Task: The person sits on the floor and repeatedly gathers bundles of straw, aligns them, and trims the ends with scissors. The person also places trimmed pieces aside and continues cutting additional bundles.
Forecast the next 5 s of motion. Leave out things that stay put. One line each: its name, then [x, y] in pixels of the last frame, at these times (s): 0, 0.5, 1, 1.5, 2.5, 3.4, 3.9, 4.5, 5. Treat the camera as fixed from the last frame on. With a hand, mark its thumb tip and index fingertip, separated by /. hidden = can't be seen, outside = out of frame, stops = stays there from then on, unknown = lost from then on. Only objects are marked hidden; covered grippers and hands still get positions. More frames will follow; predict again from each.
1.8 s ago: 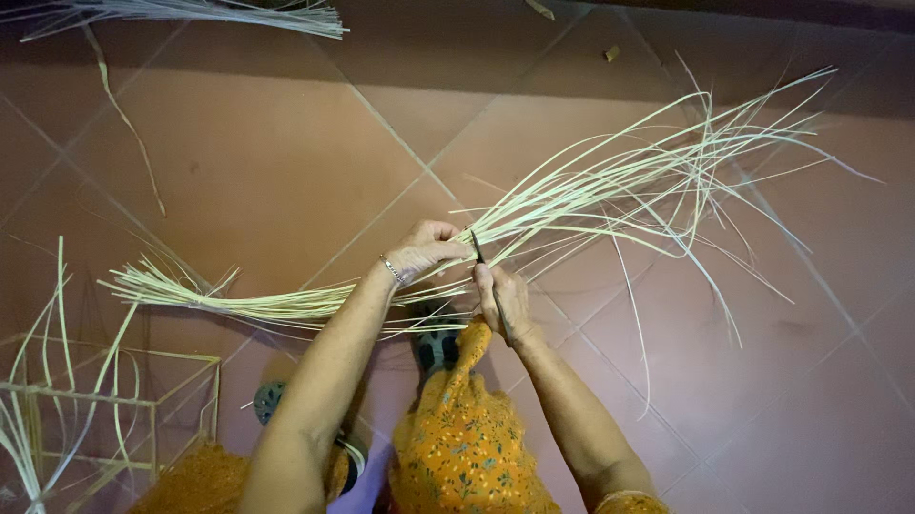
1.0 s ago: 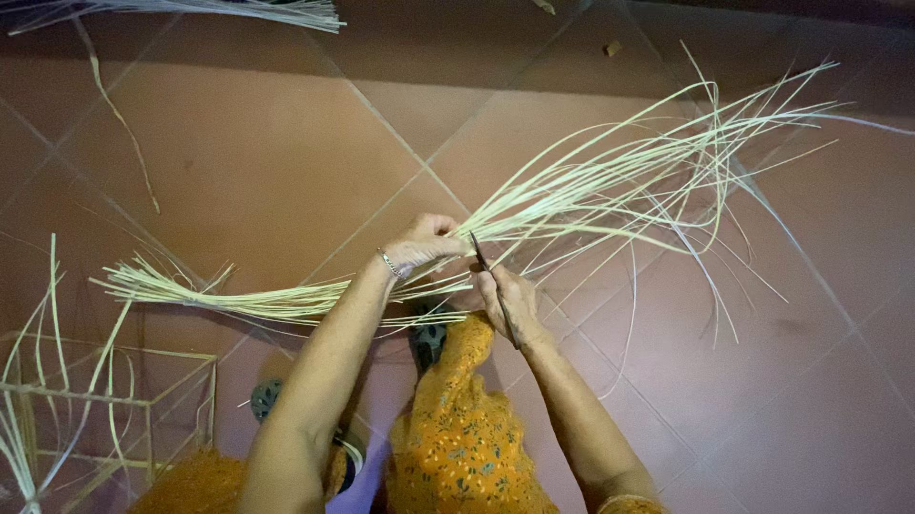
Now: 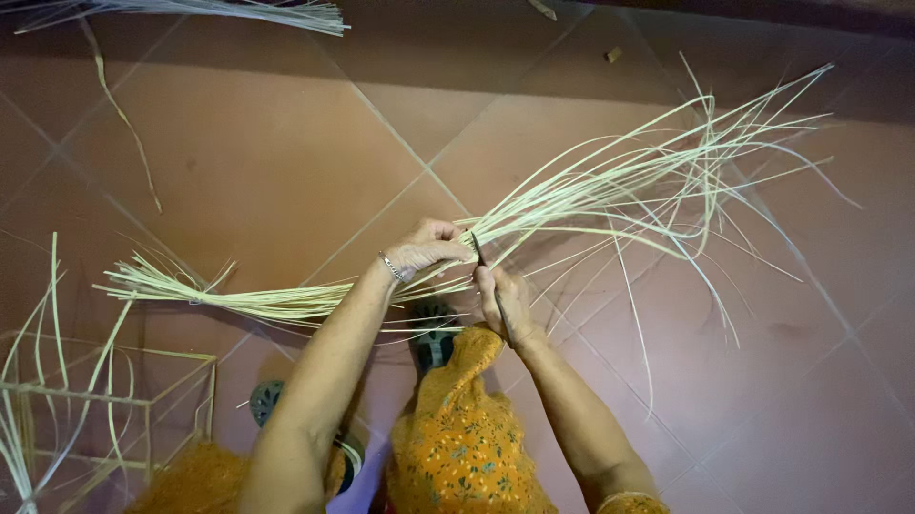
right hand: [483, 271]/[478, 279] [485, 270]/[472, 264] [485, 272]/[476, 277] [486, 276]/[481, 287] [481, 279]/[479, 261] [482, 272]/[476, 278] [477, 276]/[479, 259] [478, 270]/[477, 267] [476, 265]/[469, 267]

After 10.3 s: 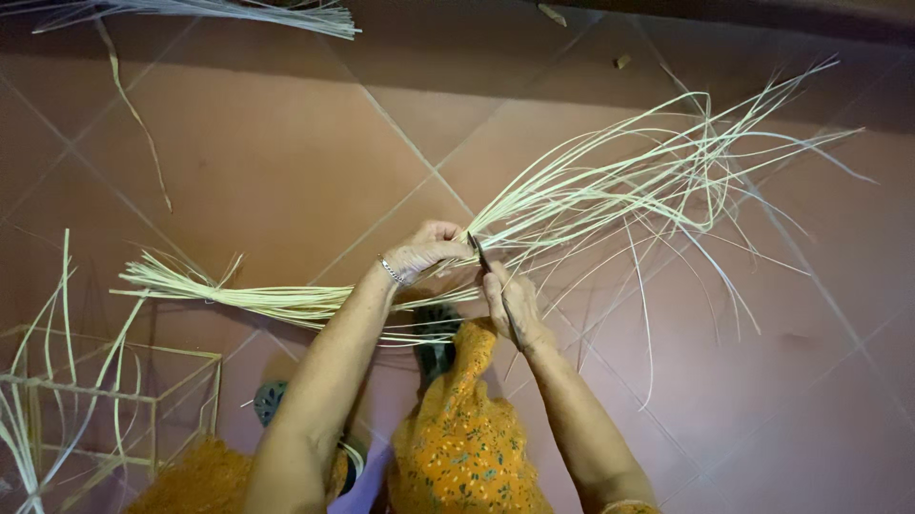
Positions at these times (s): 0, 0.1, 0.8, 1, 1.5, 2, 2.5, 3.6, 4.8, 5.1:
black scissors: [488, 271] [487, 272] [489, 276] [489, 274] [491, 272] [518, 280] [497, 274] [495, 273] [491, 269] [489, 262]
right hand: [488, 276]/[481, 272] [488, 276]/[480, 280] [492, 283]/[479, 275] [490, 280]/[482, 278] [486, 282]/[484, 266] [513, 280]/[500, 277] [491, 279]/[485, 267] [486, 273]/[486, 255] [486, 270]/[479, 257] [487, 264]/[484, 251]

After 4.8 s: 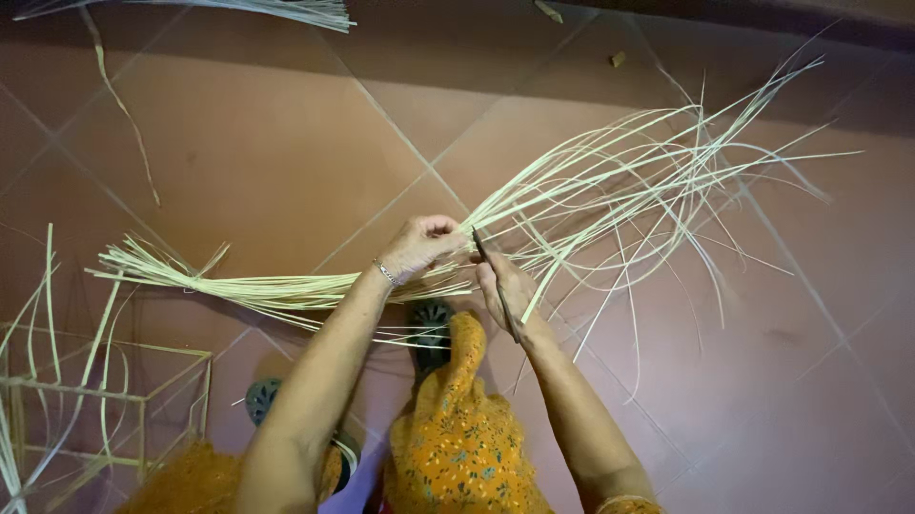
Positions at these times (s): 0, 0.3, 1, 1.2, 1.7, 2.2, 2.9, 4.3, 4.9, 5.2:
black scissors: [488, 266] [486, 258] [486, 252] [484, 253] [498, 233] [509, 349] [619, 428] [628, 455] [628, 455] hidden
tied straw bundle: [300, 290] [303, 289] [304, 288] [303, 287] [299, 293] [268, 261] [283, 243] stops
bunch of loose straw strands: hidden hidden hidden hidden [626, 226] [626, 226] [626, 226] [658, 225] [709, 167] [859, 114]
left hand: [465, 239]/[464, 242] [469, 244]/[466, 250] [473, 237]/[474, 243] [467, 235]/[467, 242] [467, 249]/[468, 250] [401, 232]/[375, 164] [319, 253]/[319, 195] [528, 326]/[521, 273] [502, 252]/[509, 238] [484, 313]/[503, 273]
right hand: [483, 267]/[476, 254] [483, 261]/[481, 248] [485, 255]/[483, 245] [482, 254]/[477, 261] [497, 239]/[485, 238] [492, 344]/[492, 360] [608, 418]/[626, 412] [539, 253]/[556, 258] [543, 196]/[524, 190] [540, 234]/[504, 222]

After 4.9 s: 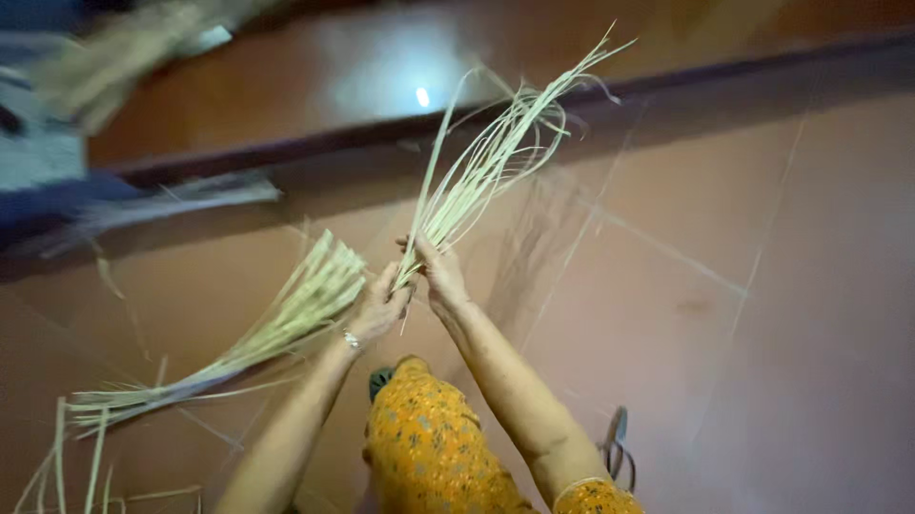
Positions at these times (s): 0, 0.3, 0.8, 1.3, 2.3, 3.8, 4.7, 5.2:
bunch of loose straw strands: [479, 171] [397, 98] [297, 152] [339, 171] [178, 114] [209, 168] [239, 185] [412, 52]
left hand: [412, 287]/[416, 277] [365, 289]/[371, 262] [210, 329]/[229, 312] [181, 332]/[189, 310] [162, 305]/[160, 286] [101, 205]/[72, 191] [17, 250]/[38, 244] outside
right hand: [416, 234]/[408, 237] [354, 210]/[342, 217] [299, 131]/[286, 93] [444, 86]/[459, 44] [496, 92]/[495, 85] [406, 190]/[413, 202] [436, 186]/[436, 187] [489, 133]/[495, 143]

